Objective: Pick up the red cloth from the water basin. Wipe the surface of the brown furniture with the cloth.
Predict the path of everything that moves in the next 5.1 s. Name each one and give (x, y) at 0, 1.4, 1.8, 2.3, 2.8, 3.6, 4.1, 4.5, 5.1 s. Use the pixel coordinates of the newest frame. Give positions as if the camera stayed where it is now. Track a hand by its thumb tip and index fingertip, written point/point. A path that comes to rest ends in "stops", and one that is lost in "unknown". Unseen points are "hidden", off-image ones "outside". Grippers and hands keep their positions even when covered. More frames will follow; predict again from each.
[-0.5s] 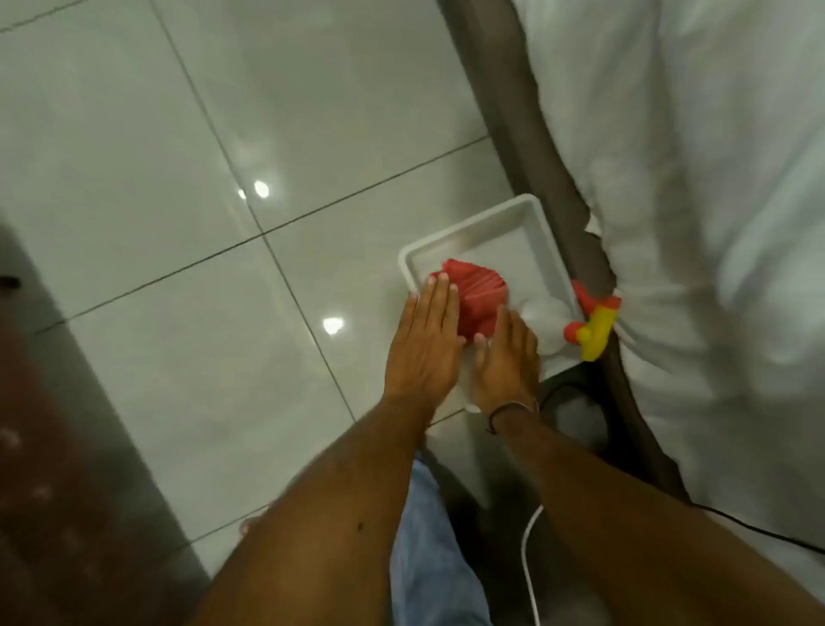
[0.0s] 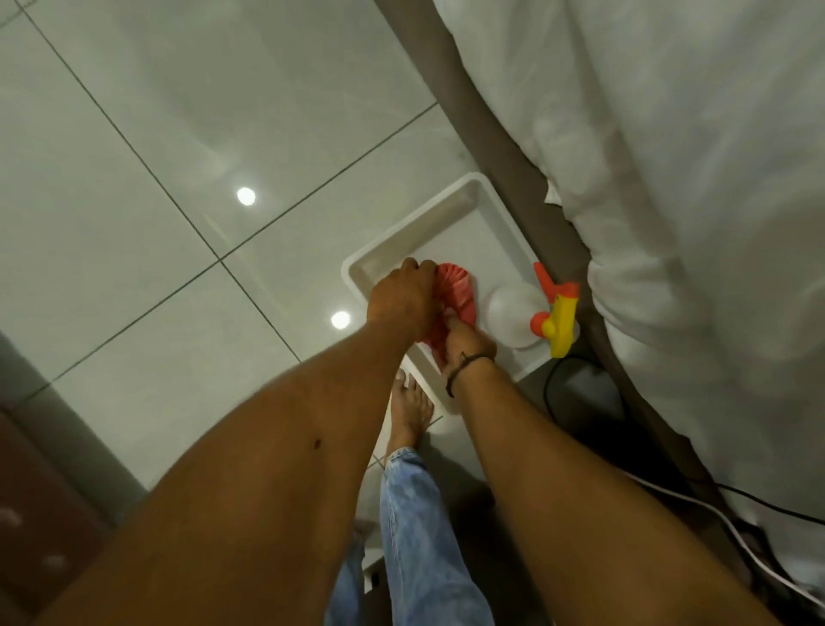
red cloth: (452, 302) (128, 614) outside outside outside outside outside outside outside
left hand: (437, 302)/(428, 279) outside outside outside outside outside unknown
right hand: (441, 314)/(444, 322) (123, 603)/(135, 575) outside/(82, 615) outside/(62, 609) outside/(31, 602) outside unknown

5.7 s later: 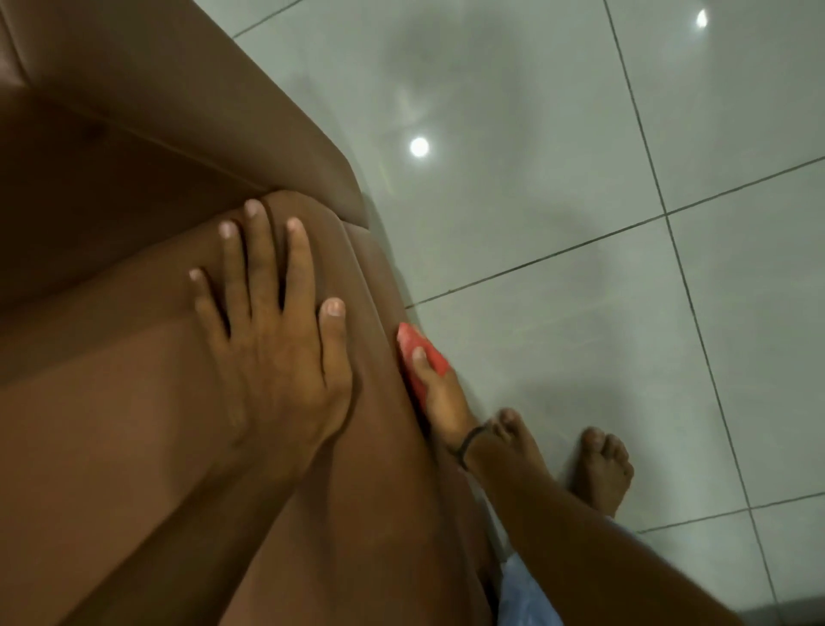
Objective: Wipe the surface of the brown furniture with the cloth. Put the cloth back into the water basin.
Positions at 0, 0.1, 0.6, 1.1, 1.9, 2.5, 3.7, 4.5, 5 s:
red cloth: (420, 355) (412, 322) (389, 249) (378, 223) (371, 230) (404, 320) (469, 471) outside outside
left hand: (323, 294)/(278, 220) (328, 299)/(282, 224) (334, 302)/(287, 229) (336, 300)/(289, 227) (335, 298)/(289, 227) (330, 299)/(284, 226) (457, 612)/(409, 558) outside/(810, 616) outside
right hand: (402, 342)/(393, 321) (395, 294)/(388, 288) (371, 229)/(365, 236) (357, 209)/(354, 223) (351, 210)/(350, 214) (384, 325)/(373, 293) (450, 473)/(441, 446) outside/(799, 580) outside

